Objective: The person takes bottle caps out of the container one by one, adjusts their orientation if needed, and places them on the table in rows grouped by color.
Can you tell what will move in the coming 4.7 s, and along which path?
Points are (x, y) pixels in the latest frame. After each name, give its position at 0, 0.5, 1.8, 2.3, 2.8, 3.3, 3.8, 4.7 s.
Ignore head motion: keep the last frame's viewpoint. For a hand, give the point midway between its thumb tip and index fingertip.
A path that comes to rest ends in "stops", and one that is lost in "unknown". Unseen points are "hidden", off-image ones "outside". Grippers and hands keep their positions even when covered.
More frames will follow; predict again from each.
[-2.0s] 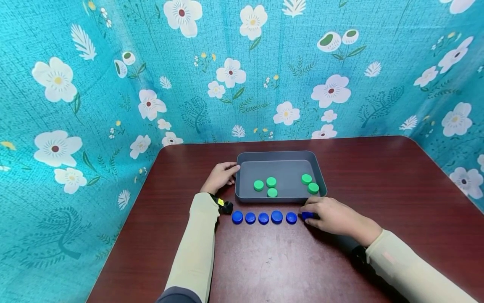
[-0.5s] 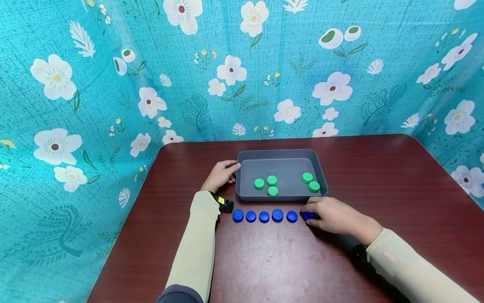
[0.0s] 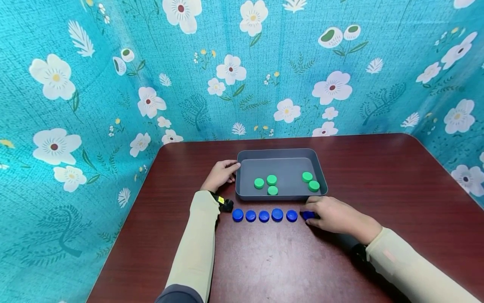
right hand: (310, 218) (309, 218) (310, 212) (308, 203) (296, 188) (278, 183) (270, 180) (263, 184)

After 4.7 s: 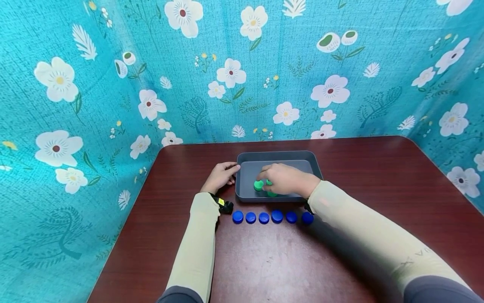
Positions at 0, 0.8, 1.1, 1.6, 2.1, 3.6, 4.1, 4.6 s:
green bottle cap: (259, 185) (258, 184) (258, 184) (257, 184) (258, 184) (258, 183) (255, 189) (250, 197)
right hand: (263, 186) (259, 187) (257, 187) (258, 187) (257, 187) (258, 186) (254, 191) (249, 198)

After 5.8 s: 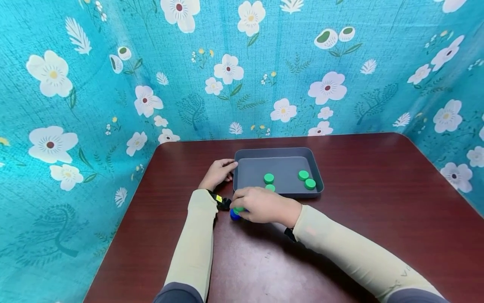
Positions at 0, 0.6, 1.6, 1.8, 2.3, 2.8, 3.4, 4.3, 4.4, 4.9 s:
green bottle cap: (239, 210) (236, 222) (235, 231) stops
right hand: (238, 212) (236, 223) (236, 234) (236, 235) (237, 237) (236, 238) (244, 229) (256, 200) (256, 198) (258, 184)

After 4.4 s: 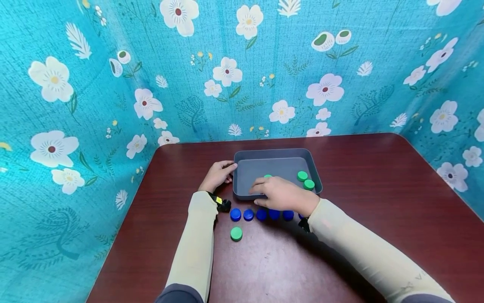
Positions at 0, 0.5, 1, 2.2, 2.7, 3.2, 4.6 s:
right hand: (255, 199) (257, 185) (261, 179) (267, 182) (266, 181) (265, 177) (265, 174)

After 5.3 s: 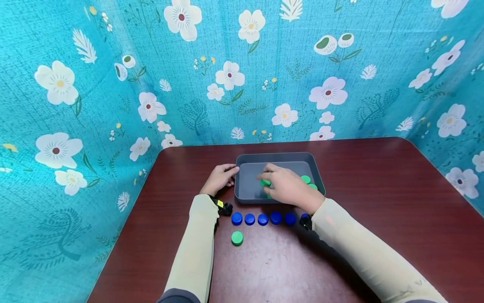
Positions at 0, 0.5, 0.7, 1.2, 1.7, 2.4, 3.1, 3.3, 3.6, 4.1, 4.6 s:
green bottle cap: (266, 183) (265, 187) (264, 189) (263, 197) (259, 205) (256, 215) (253, 224) (252, 225) (252, 227) (253, 233) (253, 234)
right hand: (263, 184) (263, 188) (262, 191) (260, 199) (258, 208) (254, 216) (251, 226) (250, 227) (250, 230) (251, 236) (251, 238)

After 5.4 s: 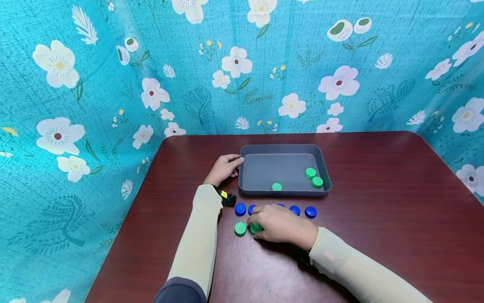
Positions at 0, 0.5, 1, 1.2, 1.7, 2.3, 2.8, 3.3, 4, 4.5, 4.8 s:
right hand: (255, 232) (255, 232) (254, 233) (255, 230) (265, 222) (261, 199) (264, 181) (269, 183) (276, 183) (279, 183) (282, 184)

